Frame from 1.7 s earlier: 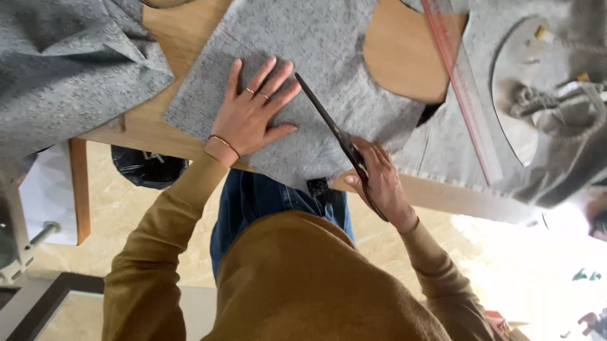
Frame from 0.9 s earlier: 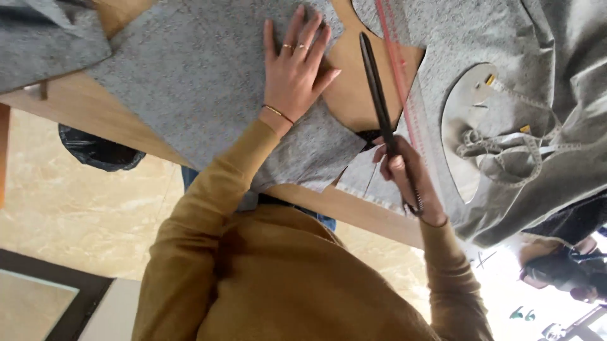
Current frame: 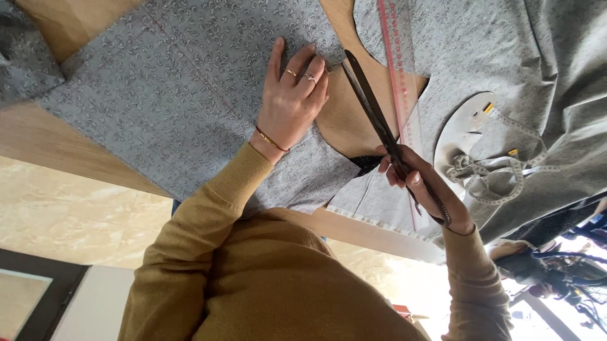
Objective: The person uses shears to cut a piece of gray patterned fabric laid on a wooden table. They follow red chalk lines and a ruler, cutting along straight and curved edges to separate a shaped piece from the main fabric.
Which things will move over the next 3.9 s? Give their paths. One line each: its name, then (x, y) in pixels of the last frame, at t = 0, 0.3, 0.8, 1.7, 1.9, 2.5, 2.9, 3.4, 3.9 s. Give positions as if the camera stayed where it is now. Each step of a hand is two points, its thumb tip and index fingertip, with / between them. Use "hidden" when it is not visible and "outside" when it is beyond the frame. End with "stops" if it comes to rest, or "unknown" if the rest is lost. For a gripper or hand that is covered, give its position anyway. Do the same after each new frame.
large black shears: (390, 145) (382, 136) (368, 109) (369, 106) (369, 106) (362, 95) (354, 78) (349, 63) (348, 53)
left hand: (327, 80)/(324, 73) (329, 77)/(325, 75) (327, 72)/(323, 79) (329, 76)/(324, 79) (329, 76)/(325, 79) (330, 76)/(324, 81) stops
right hand: (415, 175)/(376, 151) (401, 166)/(370, 138) (382, 144)/(360, 116) (380, 143)/(362, 116) (379, 137)/(363, 120) (368, 124)/(360, 116) (357, 109)/(353, 101) (346, 91)/(349, 91) (344, 78)/(347, 81)

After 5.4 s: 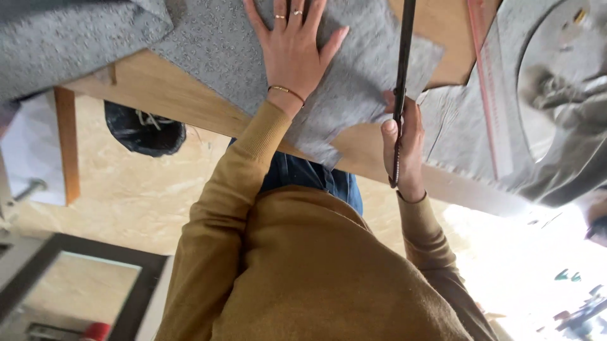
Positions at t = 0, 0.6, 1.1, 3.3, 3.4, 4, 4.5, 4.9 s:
large black shears: (400, 90) (403, 69) (489, 45) hidden hidden (519, 111) stops
cut gray patterned fabric panel with red chalk lines: (303, 52) (304, 38) (367, 42) (358, 99) (358, 99) (354, 97) (352, 94) (350, 93)
left hand: (351, 22)/outside (330, 62)/(324, 12) (389, 95)/(378, 37) (268, 117)/(271, 102) (272, 114)/(275, 100) (276, 108)/(273, 93) stops
right hand: (390, 122)/(385, 98) (384, 76)/(409, 75) (488, 71)/(504, 43) unknown

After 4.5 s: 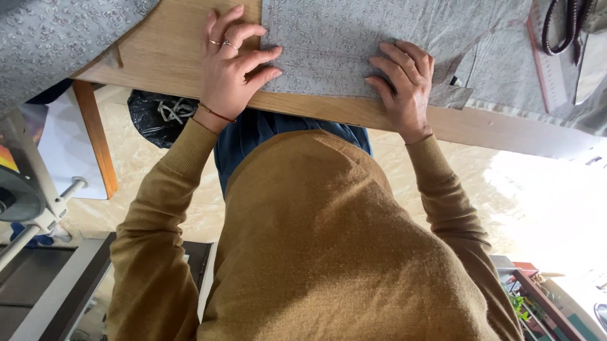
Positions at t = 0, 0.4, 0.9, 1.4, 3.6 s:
large black shears: (566, 24) (566, 24) (566, 24) (566, 24) (530, 111)
cut gray patterned fabric panel with red chalk lines: (360, 40) (359, 39) (360, 34) (372, 16) (331, 34)
left hand: (283, 68)/(278, 55) (285, 69)/(279, 59) (283, 61)/(279, 56) (276, 55)/(272, 25) (385, 88)/(384, 89)
right hand: (366, 72)/(372, 58) (366, 70)/(368, 63) (366, 70)/(368, 63) (365, 70)/(365, 57) (530, 94)/(558, 69)

